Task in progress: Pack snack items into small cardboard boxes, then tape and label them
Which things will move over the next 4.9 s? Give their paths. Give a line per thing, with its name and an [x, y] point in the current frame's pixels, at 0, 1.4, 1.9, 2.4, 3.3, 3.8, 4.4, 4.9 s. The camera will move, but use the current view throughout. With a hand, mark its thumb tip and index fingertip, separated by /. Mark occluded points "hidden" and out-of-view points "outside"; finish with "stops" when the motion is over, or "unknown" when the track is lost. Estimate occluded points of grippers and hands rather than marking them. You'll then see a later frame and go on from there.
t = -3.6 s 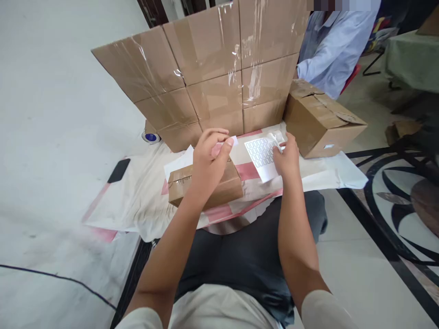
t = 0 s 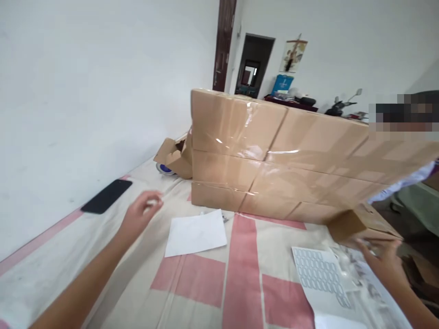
small cardboard box with tabbed flaps: [176, 156] hidden hidden [248, 320] [244, 284] [241, 279] [225, 261] [219, 256]
green can: [165, 168] [165, 168] [164, 170] [235, 261] [275, 319] [275, 319] [275, 319] hidden
left hand: [162, 200]/[161, 198] [182, 182]/[175, 178] [165, 175]/[160, 171] [224, 306]/[253, 254] [240, 286]/[243, 282] [246, 316]/[252, 289] outside/[253, 323] [234, 319]/[244, 288]

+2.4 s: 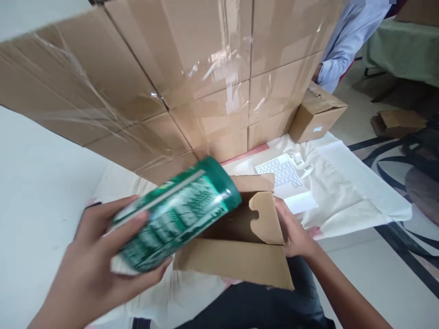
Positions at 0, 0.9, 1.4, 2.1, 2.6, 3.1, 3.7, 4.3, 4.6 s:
small cardboard box with tabbed flaps: [237, 233] [231, 214] [229, 212] [210, 208] [207, 208] [215, 210] [215, 205] [211, 204] [210, 204]
green can: [175, 218] [232, 231] [232, 231] [232, 231] hidden hidden hidden hidden hidden
white tape dispenser: [302, 164] [302, 164] [302, 164] [302, 164] [302, 164] [302, 164] [300, 165] [299, 167] [305, 175]
left hand: [169, 253]/[166, 210] [198, 227]/[206, 221] [216, 239]/[219, 220] [215, 292]/[211, 244] [198, 249]/[198, 228] unknown
right hand: [266, 247]/[268, 198] [265, 234]/[269, 218] [255, 231]/[230, 203] [281, 240]/[260, 233] [251, 232]/[253, 210] [259, 231]/[258, 197] [306, 159]/[304, 163] [298, 159]/[301, 166] [300, 165]/[309, 171]

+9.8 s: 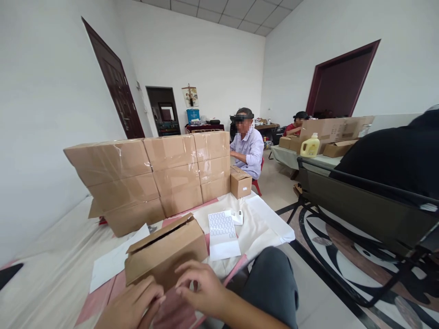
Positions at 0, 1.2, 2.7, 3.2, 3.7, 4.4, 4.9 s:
small cardboard box with tabbed flaps: [167, 254] [166, 255] [157, 244] stops
white label sheet: [223, 235] [223, 235] [223, 235] [217, 230] [229, 241] [233, 238] [238, 232]
right hand: [174, 298]/[172, 294] [174, 240]/[173, 228] [229, 215]/[223, 210] [226, 216]/[222, 218] [227, 213]/[226, 206] [225, 219]/[225, 210] [240, 214]/[238, 206]

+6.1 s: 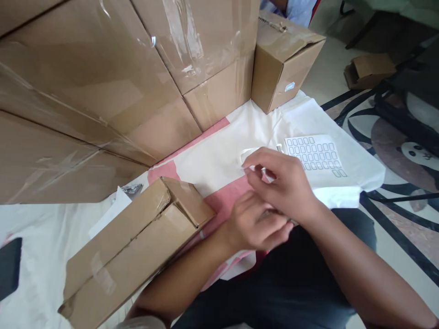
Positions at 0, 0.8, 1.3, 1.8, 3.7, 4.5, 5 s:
small cardboard box with tabbed flaps: [137, 251] [137, 251] [137, 251] [127, 258] hidden hidden hidden
white label sheet: [319, 167] [319, 167] [319, 167] [319, 167] [281, 116] [331, 159] [316, 159]
small white label sticker: [244, 168] [196, 195] [198, 203] hidden hidden hidden hidden
right hand: [258, 167]/[253, 168] [204, 198]/[197, 202] [218, 218]/[198, 213] [201, 256]/[177, 190] [279, 104]/[319, 73] [360, 150]/[382, 149] [348, 167]/[353, 157]

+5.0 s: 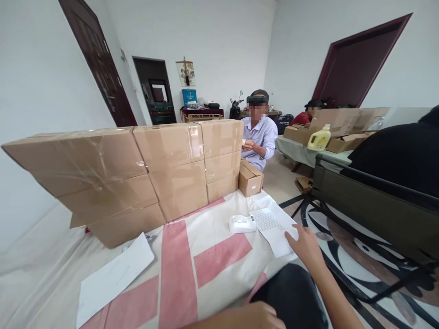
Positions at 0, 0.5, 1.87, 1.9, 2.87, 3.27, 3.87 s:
white label sheet: [274, 228] [266, 228] [266, 228] [266, 228] [271, 226] [249, 229] [212, 234]
yellow label sheet: hidden [256, 160] [256, 180] [253, 183] [203, 237] stops
white paper sheet: [115, 278] [115, 278] [115, 278] [115, 278] [115, 278] [119, 271] [142, 248]
left hand: outside [216, 231]/[214, 239] [250, 178]/[247, 178] [248, 181]/[246, 181] [195, 232]/[185, 225] [169, 248]/[161, 239] [130, 243]/[130, 243]
right hand: [286, 231]/[290, 227] [264, 184]/[264, 185] [272, 183]/[269, 187] [270, 183]/[266, 188] [260, 206]/[262, 204] unknown

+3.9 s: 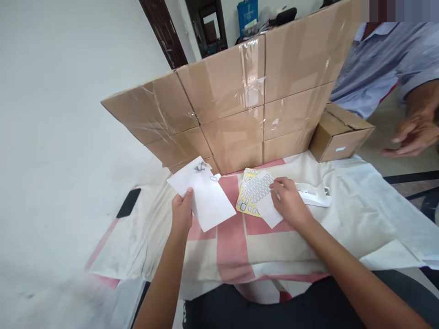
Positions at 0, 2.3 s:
white paper sheet: [202, 193] [334, 99]
left hand: [192, 188]/[194, 187] [181, 214]/[183, 208]

